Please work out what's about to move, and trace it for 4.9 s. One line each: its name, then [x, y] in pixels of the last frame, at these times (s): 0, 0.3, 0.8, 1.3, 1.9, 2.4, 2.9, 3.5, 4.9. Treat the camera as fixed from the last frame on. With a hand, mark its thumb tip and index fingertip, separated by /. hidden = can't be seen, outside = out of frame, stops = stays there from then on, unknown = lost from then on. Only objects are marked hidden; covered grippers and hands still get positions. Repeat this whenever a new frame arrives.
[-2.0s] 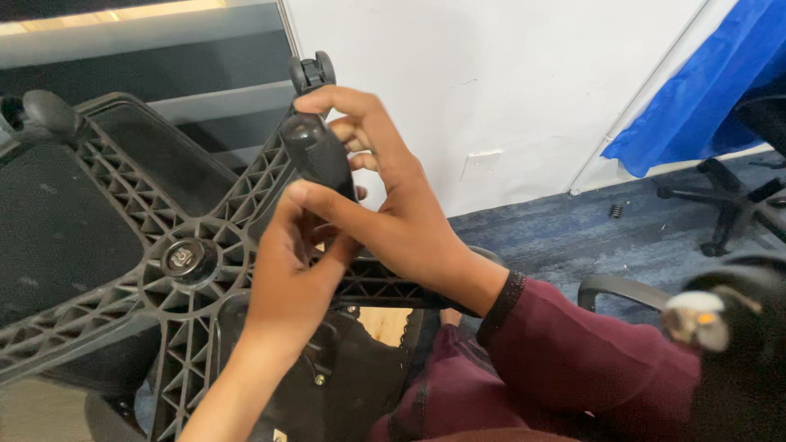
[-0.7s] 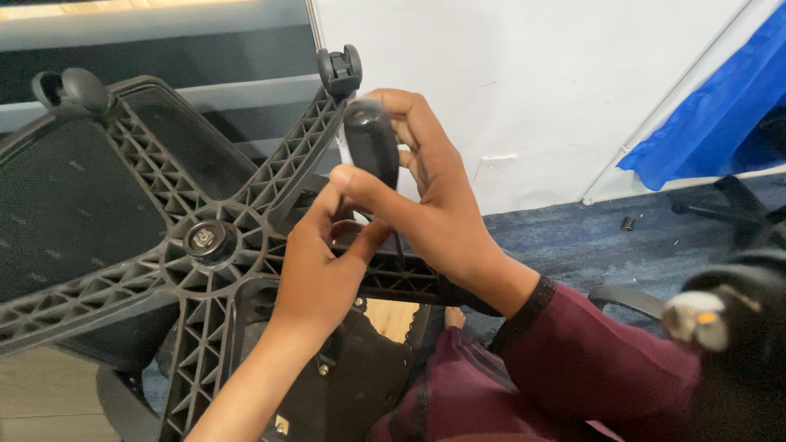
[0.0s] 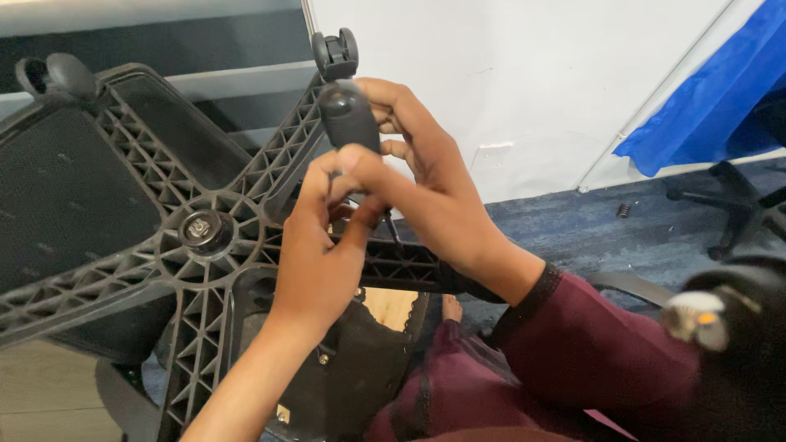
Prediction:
black-handled screwdriver: [359, 141] [352, 139] [353, 156] [351, 153] [364, 162] [369, 176] stops
left hand: [375, 204]/[364, 156] [386, 206]/[376, 167] [379, 209]/[367, 151] [375, 207]/[361, 150] [390, 211]/[366, 164] [385, 237]/[353, 171] [376, 221]/[389, 196] [370, 210]/[391, 188] [379, 221]/[391, 182]
right hand: [354, 164]/[343, 97] [346, 158]/[340, 95] [367, 147]/[338, 89] [350, 185]/[356, 108] [339, 199]/[361, 143] [341, 203]/[351, 114] [373, 175]/[342, 86] [364, 164]/[338, 95] [378, 162]/[356, 75]

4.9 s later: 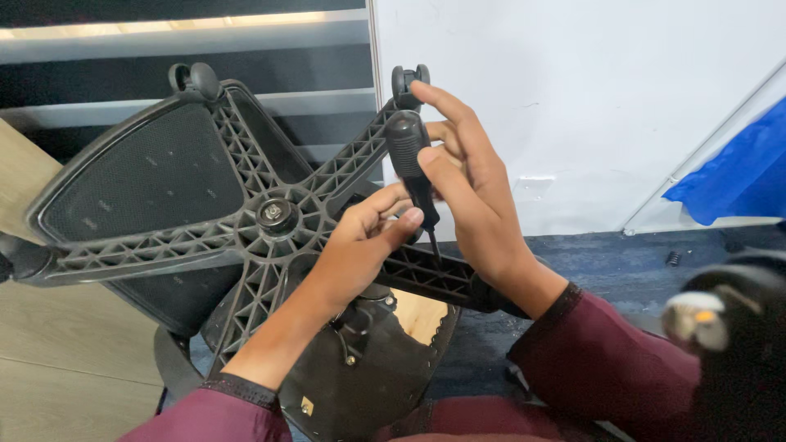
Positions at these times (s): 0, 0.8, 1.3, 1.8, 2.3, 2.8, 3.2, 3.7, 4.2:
black-handled screwdriver: [415, 176] [409, 168] [414, 177] [417, 169] [419, 175] [424, 189] [391, 151] [337, 140] [348, 133]
left hand: [421, 215]/[434, 185] [406, 211]/[417, 181] [414, 221]/[424, 186] [421, 222]/[425, 195] [423, 229]/[427, 201] [425, 238]/[417, 195] [398, 198]/[400, 185] [346, 170]/[340, 140] [353, 156]/[347, 128]
right hand: [427, 158]/[417, 87] [401, 192]/[409, 111] [421, 175]/[425, 102] [410, 185]/[415, 105] [399, 188]/[400, 103] [381, 198]/[423, 137] [396, 168]/[403, 103] [346, 118]/[336, 79] [357, 108]/[358, 71]

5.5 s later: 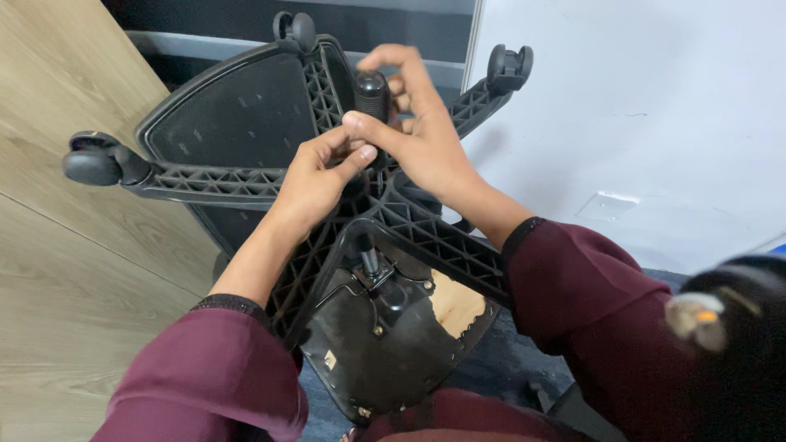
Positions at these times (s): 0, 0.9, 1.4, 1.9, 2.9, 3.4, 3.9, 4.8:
black-handled screwdriver: [373, 110] [368, 115] [373, 114] [354, 113] stops
left hand: [370, 155]/[376, 133] [365, 143]/[365, 120] [368, 146]/[366, 124] [366, 146]/[357, 116] [371, 153]/[355, 119] [375, 155]/[362, 111] [377, 146]/[366, 106] [374, 149]/[350, 111]
right hand: [351, 123]/[364, 65] [358, 107]/[353, 65] [367, 106]/[350, 46] [357, 93]/[340, 47] [336, 124]/[343, 70] [345, 123]/[346, 76] [359, 104]/[338, 58] [342, 119]/[341, 73]

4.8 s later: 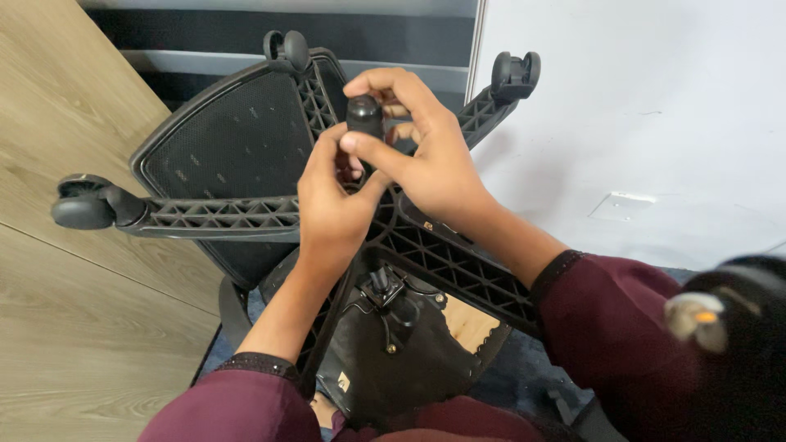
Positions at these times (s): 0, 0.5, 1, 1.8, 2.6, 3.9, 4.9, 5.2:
left hand: [389, 168]/[361, 129] [397, 169]/[373, 120] [379, 164]/[355, 116] [388, 166]/[351, 115] [381, 168]/[350, 123] [371, 172]/[362, 126] [382, 176]/[355, 129] [390, 187]/[364, 134]
right hand: [355, 143]/[351, 93] [381, 118]/[355, 76] [386, 122]/[358, 74] [357, 138]/[359, 79] [362, 128]/[362, 78] [370, 135]/[365, 69] [360, 147]/[355, 84] [357, 153]/[362, 102]

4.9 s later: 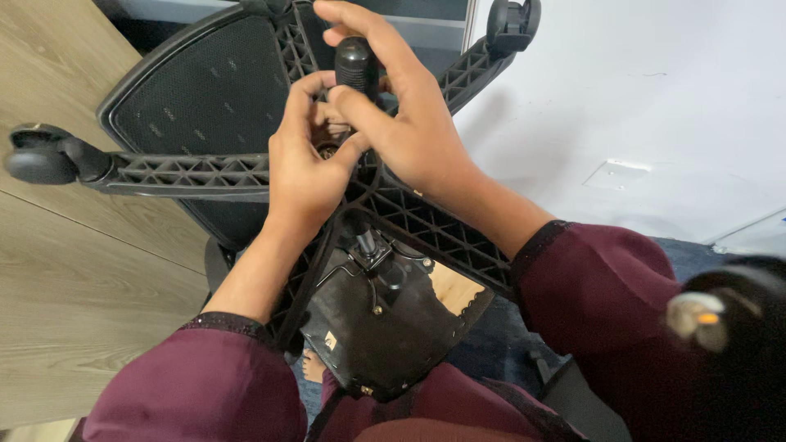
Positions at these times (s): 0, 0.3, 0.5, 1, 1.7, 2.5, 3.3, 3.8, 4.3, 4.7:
black-handled screwdriver: [357, 83] [353, 87] [359, 83] [340, 84] [338, 77] [347, 74] [320, 92] [341, 77] [349, 79] [341, 76]
left hand: [366, 133]/[336, 78] [374, 146]/[345, 85] [360, 130]/[340, 80] [363, 129]/[329, 87] [358, 122]/[347, 85] [366, 125]/[347, 73] [358, 112]/[325, 72] [358, 121]/[319, 58] [357, 128]/[319, 63] [365, 132]/[319, 61]
right hand: [337, 96]/[328, 19] [334, 104]/[340, 43] [326, 97]/[333, 29] [333, 100]/[348, 37] [340, 86]/[335, 3] [352, 86]/[333, 13] [341, 97]/[343, 27] [346, 92]/[338, 13] [333, 98]/[358, 43] [341, 99]/[342, 51]

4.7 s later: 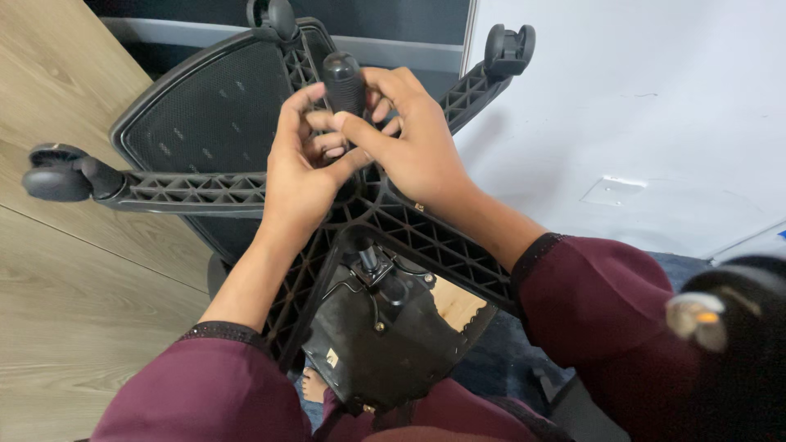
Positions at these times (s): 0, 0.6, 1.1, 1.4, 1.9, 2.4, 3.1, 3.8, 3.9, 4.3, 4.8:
left hand: [367, 154]/[326, 89] [355, 142]/[333, 91] [359, 146]/[339, 107] [361, 148]/[349, 101] [360, 149]/[351, 104] [384, 176]/[355, 105] [372, 160]/[340, 90] [371, 155]/[334, 88] [382, 162]/[337, 93] [366, 151]/[336, 98] [376, 159]/[333, 97]
right hand: [345, 124]/[347, 80] [361, 127]/[354, 67] [348, 137]/[350, 96] [355, 134]/[356, 98] [351, 142]/[359, 102] [348, 146]/[363, 115] [352, 146]/[362, 117] [355, 140]/[352, 94] [357, 140]/[353, 100] [351, 140]/[367, 95] [350, 139]/[362, 99]

